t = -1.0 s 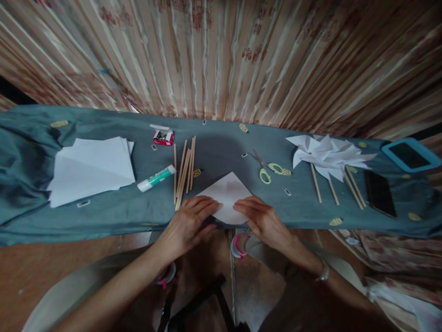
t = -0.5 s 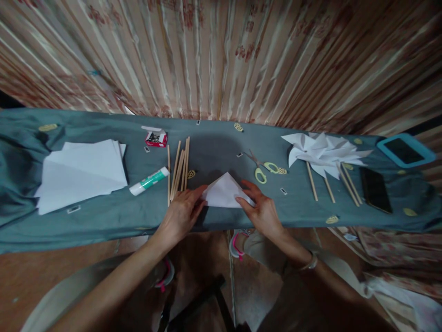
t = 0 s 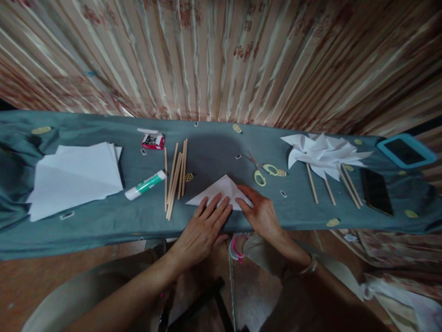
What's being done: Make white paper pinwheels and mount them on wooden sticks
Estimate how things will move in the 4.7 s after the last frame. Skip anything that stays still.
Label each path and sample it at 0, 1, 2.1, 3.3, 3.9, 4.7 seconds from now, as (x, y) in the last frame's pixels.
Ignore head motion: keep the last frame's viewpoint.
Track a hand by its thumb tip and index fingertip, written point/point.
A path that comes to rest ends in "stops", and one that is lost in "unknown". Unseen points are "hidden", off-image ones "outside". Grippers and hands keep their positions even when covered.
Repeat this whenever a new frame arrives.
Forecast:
white square sheet of paper: (225, 194) (223, 193) (224, 196) (226, 193) (214, 203) (214, 203)
right hand: (238, 198)/(235, 187) (237, 197)/(231, 190) (244, 207)/(246, 189) (248, 219)/(242, 224) (241, 223)/(227, 208) unknown

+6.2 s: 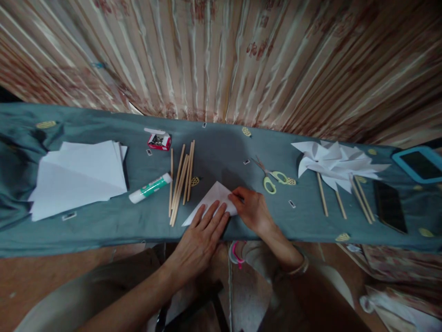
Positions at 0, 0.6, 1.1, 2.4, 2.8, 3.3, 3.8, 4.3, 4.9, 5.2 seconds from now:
white square sheet of paper: (215, 201) (215, 201) (215, 200) (220, 198) (220, 198) (223, 203) (220, 205) (215, 206) (208, 208) (219, 202)
left hand: (221, 240)/(229, 215) (221, 241)/(228, 213) (224, 243)/(227, 213) (224, 243)/(225, 213) (223, 241)/(224, 211) (204, 239)/(213, 215) (188, 250)/(193, 227) (198, 242)/(208, 221) (222, 243)/(222, 233) (221, 234)/(222, 221)
right hand: (231, 195)/(229, 200) (230, 195)/(229, 199) (231, 195)/(232, 197) (213, 252)/(223, 214) (211, 251)/(223, 213) (230, 245)/(244, 210) (242, 235)/(256, 211) (220, 216)/(227, 188) (218, 203)/(215, 194) (232, 199)/(232, 201)

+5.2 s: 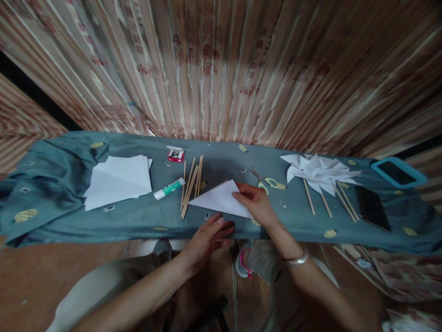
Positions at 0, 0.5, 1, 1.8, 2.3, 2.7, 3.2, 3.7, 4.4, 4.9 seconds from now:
white square sheet of paper: (222, 200) (208, 192) (219, 198) (205, 201) (204, 195) (204, 191) (215, 174) (182, 165) (186, 159) (189, 159)
scissors with light green handles: (262, 181) (262, 181) (262, 181) (263, 182) (254, 182) (229, 193) (240, 173) (226, 190) (214, 215) (214, 213)
left hand: (223, 216)/(224, 214) (192, 178)/(210, 180) (202, 196)/(209, 187) (201, 187)/(197, 188) (198, 182)/(196, 184) (200, 177)/(197, 180) (205, 188)/(210, 182) (191, 176)/(184, 169) (194, 176)/(186, 170) (195, 178)/(188, 171)
right hand: (232, 194)/(231, 196) (210, 220)/(210, 209) (237, 186)/(228, 180) (268, 188)/(266, 181) (255, 187)/(254, 179) (218, 198)/(223, 180) (225, 177)/(229, 172) (211, 196)/(212, 189) (202, 225)/(204, 221) (202, 222)/(203, 219)

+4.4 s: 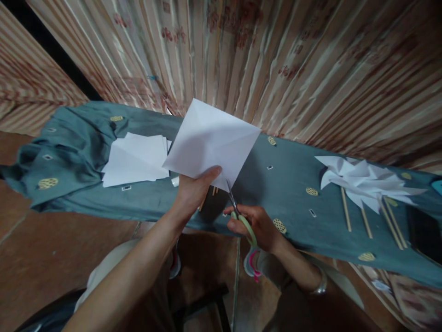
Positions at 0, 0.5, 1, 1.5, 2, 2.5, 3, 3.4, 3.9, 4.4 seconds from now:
left hand: (220, 167)/(210, 158) (221, 169)/(213, 159) (222, 169)/(214, 158) (222, 169)/(214, 158) (221, 169)/(213, 160) (222, 170)/(213, 156) (220, 169)/(212, 159) (218, 167)/(214, 163) (215, 170)/(213, 173) (213, 170)/(215, 170)

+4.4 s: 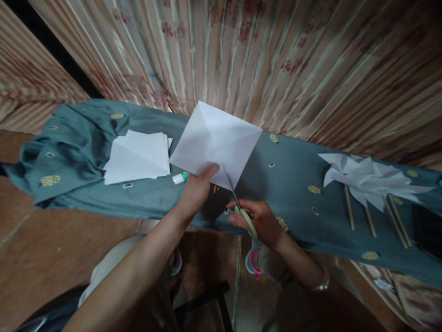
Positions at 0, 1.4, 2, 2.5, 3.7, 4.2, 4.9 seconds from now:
white square sheet of paper: (215, 146) (212, 144) (216, 148) (219, 151) (222, 154) stops
left hand: (214, 167)/(216, 167) (215, 165)/(215, 164) (218, 166)/(218, 165) (220, 169)/(218, 169) (222, 170)/(215, 160) stops

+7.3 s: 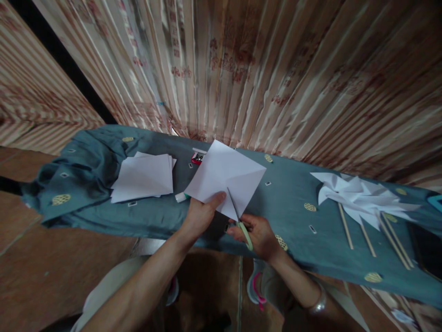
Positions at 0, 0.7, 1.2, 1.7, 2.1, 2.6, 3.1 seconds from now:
white square sheet of paper: (226, 179) (221, 175) (233, 198) (247, 214) (252, 184) (227, 176) (213, 164)
scissors with light green handles: (240, 222) (237, 228) (292, 199) (285, 201) (295, 193) (271, 198) (248, 227)
left hand: (225, 192)/(220, 185) (220, 188)/(211, 176) (221, 206)/(216, 194) (237, 217)/(234, 212) (229, 196)/(236, 197) (234, 189)/(223, 176) (227, 184)/(216, 166)
right hand: (227, 230)/(225, 226) (227, 241)/(228, 235) (278, 205)/(274, 200) (269, 212)/(266, 201) (275, 195)/(276, 189) (258, 198)/(251, 196) (238, 239)/(235, 235)

